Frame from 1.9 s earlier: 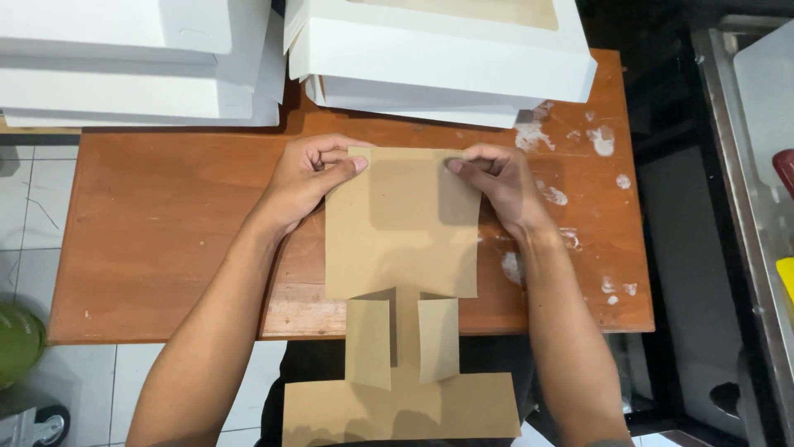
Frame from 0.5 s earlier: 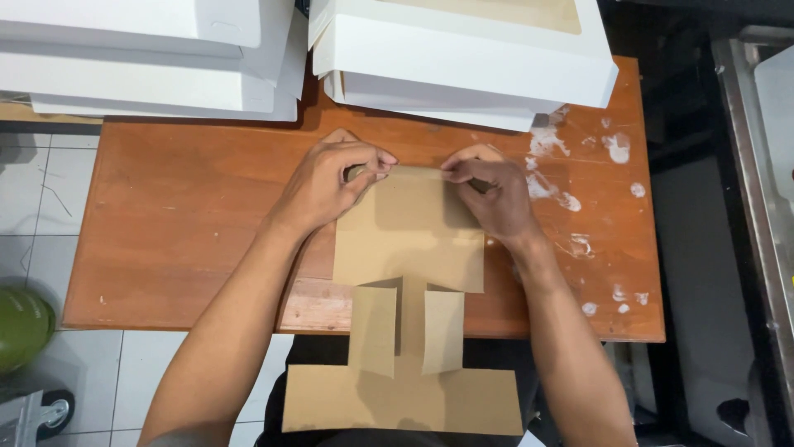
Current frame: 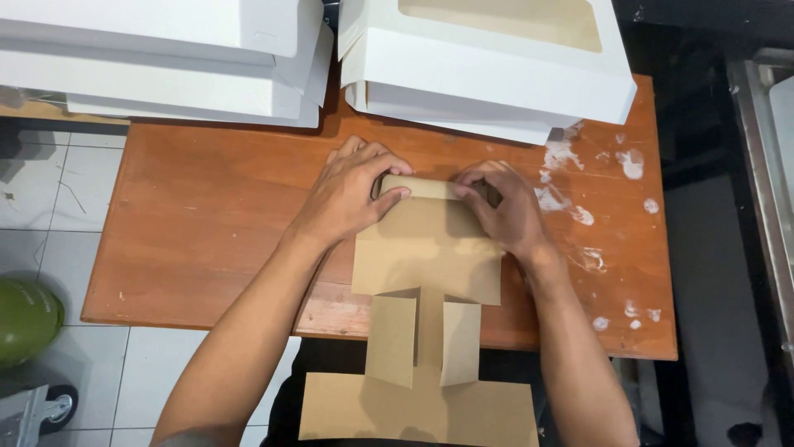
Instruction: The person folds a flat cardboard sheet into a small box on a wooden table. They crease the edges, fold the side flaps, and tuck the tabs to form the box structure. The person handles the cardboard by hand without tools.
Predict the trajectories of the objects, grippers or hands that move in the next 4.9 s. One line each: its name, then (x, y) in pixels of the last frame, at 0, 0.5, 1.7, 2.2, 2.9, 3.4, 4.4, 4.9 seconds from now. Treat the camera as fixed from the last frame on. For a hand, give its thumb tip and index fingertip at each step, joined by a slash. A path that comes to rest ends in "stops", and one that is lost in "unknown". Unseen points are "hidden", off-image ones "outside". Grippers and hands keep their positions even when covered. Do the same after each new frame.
brown die-cut cardboard box sheet: (428, 281) (422, 290) (413, 284) (418, 282) (405, 275) (398, 292) (414, 293) (417, 280)
left hand: (404, 196)/(404, 180) (410, 197)/(401, 204) (397, 185)/(395, 181) (410, 188)/(402, 191) (391, 177)/(372, 183) (399, 186)/(393, 183) (402, 193)/(385, 199) (389, 178)/(374, 190)
right hand: (455, 190)/(457, 184) (445, 202)/(451, 198) (455, 203)/(450, 201) (412, 184)/(424, 193) (452, 183)/(458, 191) (438, 195)/(441, 201) (445, 187)/(446, 196) (437, 206)/(439, 177)

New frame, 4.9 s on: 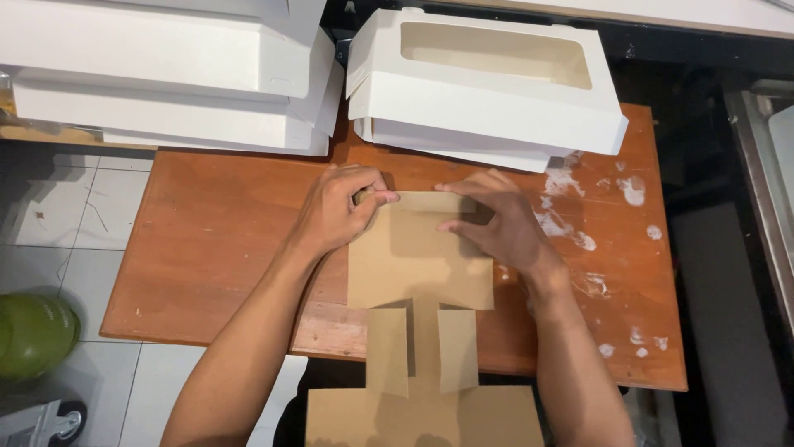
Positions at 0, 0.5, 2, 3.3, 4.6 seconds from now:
brown die-cut cardboard box sheet: (422, 292) (418, 300) (418, 283) (431, 302) (403, 266)
left hand: (396, 195)/(382, 206) (368, 186)/(377, 176) (379, 226)/(414, 170) (404, 231)/(408, 198) (314, 200)/(331, 189)
right hand: (441, 221)/(442, 194) (462, 203)/(457, 184) (480, 186)/(472, 181) (433, 199)/(440, 181) (491, 189)/(512, 201)

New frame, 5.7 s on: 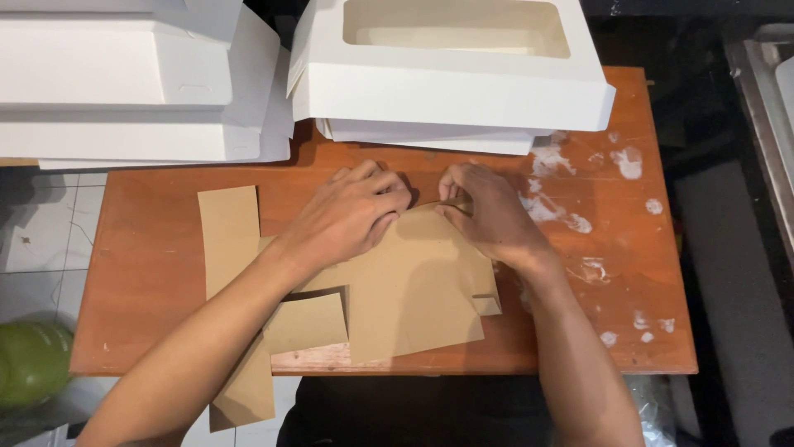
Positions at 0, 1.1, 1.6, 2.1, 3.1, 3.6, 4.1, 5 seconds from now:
brown die-cut cardboard box sheet: (360, 283) (334, 271) (338, 265) (333, 267) (334, 266) (332, 271) (325, 274) (331, 285)
left hand: (391, 218)/(390, 220) (406, 221)/(403, 233) (408, 260)/(418, 231) (411, 266)/(422, 228) (387, 215)/(387, 223) (392, 215)/(384, 220) (370, 217)/(372, 220) (253, 219)/(247, 201)
right hand: (440, 214)/(445, 200) (460, 209)/(443, 197) (451, 205)/(437, 190) (433, 223)/(436, 205) (421, 219)/(424, 214) (425, 223)/(430, 221) (431, 214)/(429, 213) (469, 184)/(436, 174)

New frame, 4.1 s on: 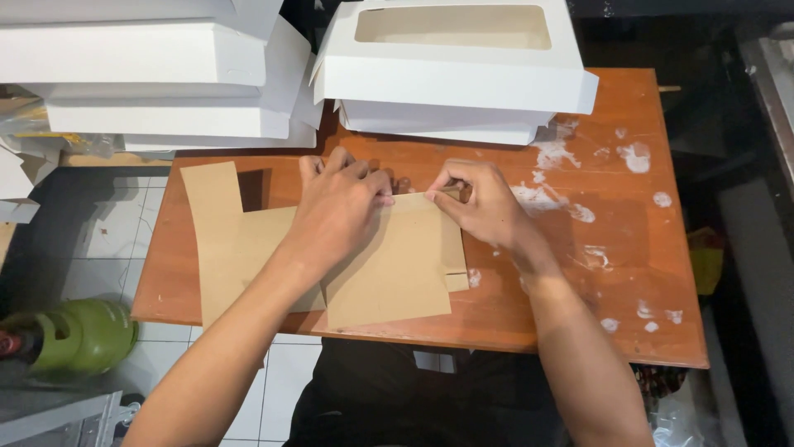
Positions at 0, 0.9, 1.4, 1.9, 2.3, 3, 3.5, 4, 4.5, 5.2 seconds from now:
brown die-cut cardboard box sheet: (335, 252) (335, 252) (363, 247) (414, 249) (417, 252) (418, 261) (441, 257) (464, 258) (455, 250) (455, 250)
left hand: (378, 204)/(379, 206) (266, 177)/(263, 164) (272, 244)/(262, 208) (354, 304)/(348, 279) (299, 222)/(307, 210) (356, 213)/(361, 192) (382, 205)/(387, 190) (383, 206)/(378, 187) (386, 197)/(385, 188) (388, 192)/(401, 180)
right hand: (432, 203)/(430, 202) (469, 177)/(441, 170) (501, 171)/(449, 178) (531, 179)/(525, 157) (524, 180)/(516, 167) (521, 184)/(514, 159) (469, 203)/(464, 172) (437, 205)/(438, 198) (423, 198)/(416, 195) (421, 169)/(426, 187)

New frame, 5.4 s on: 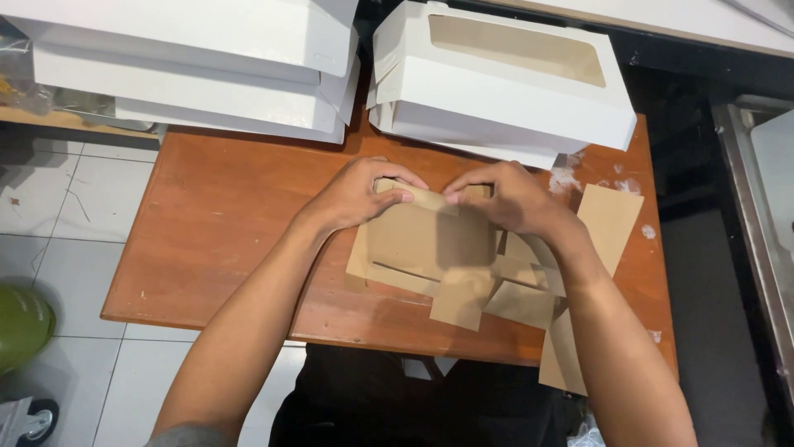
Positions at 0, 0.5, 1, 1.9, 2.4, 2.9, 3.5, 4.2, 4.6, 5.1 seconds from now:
left hand: (414, 199)/(427, 185) (415, 199)/(421, 197) (410, 193)/(405, 196) (401, 196)/(402, 193) (406, 201)/(404, 205) (405, 199)/(399, 202) (400, 190)/(405, 183) (407, 202)/(424, 207) (407, 203)/(424, 208) (427, 204)/(433, 202)
right hand: (446, 195)/(440, 198) (444, 206)/(444, 208) (436, 198)/(440, 207) (440, 204)/(443, 208) (437, 206)/(442, 201) (453, 201)/(454, 201) (465, 197)/(462, 171) (477, 209)/(461, 205) (496, 219)/(460, 211) (486, 241)/(460, 230)

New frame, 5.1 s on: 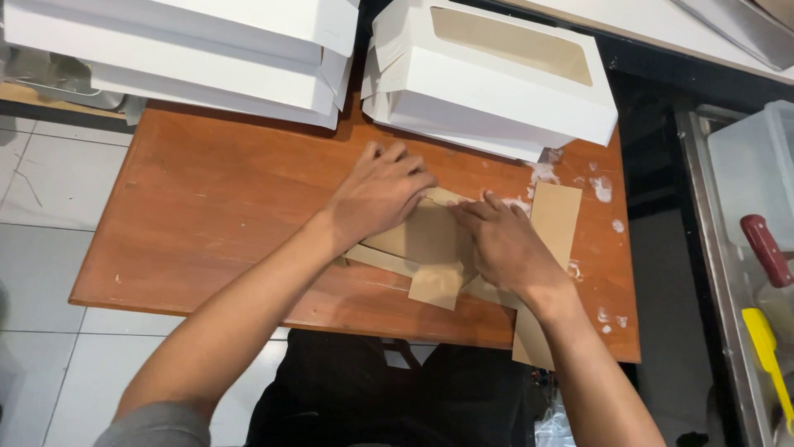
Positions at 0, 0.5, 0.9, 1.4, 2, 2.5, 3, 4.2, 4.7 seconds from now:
brown die-cut cardboard box sheet: (454, 243) (450, 242) (452, 236) (454, 236) (449, 238) (446, 245) (454, 242) (473, 248) (465, 250)
left hand: (420, 194)/(424, 192) (444, 200)/(442, 191) (446, 193)/(439, 193) (448, 185)/(438, 189) (441, 179)/(428, 190) (441, 189)/(429, 200) (440, 187)/(425, 201) (413, 164)/(413, 171) (404, 154)/(400, 171)
right hand: (477, 231)/(451, 220) (468, 215)/(451, 202) (468, 193)/(462, 182) (466, 184)/(468, 182) (469, 180)/(473, 181) (475, 192)/(481, 197) (468, 193)/(476, 203) (460, 182)/(459, 188) (483, 181)/(474, 178)

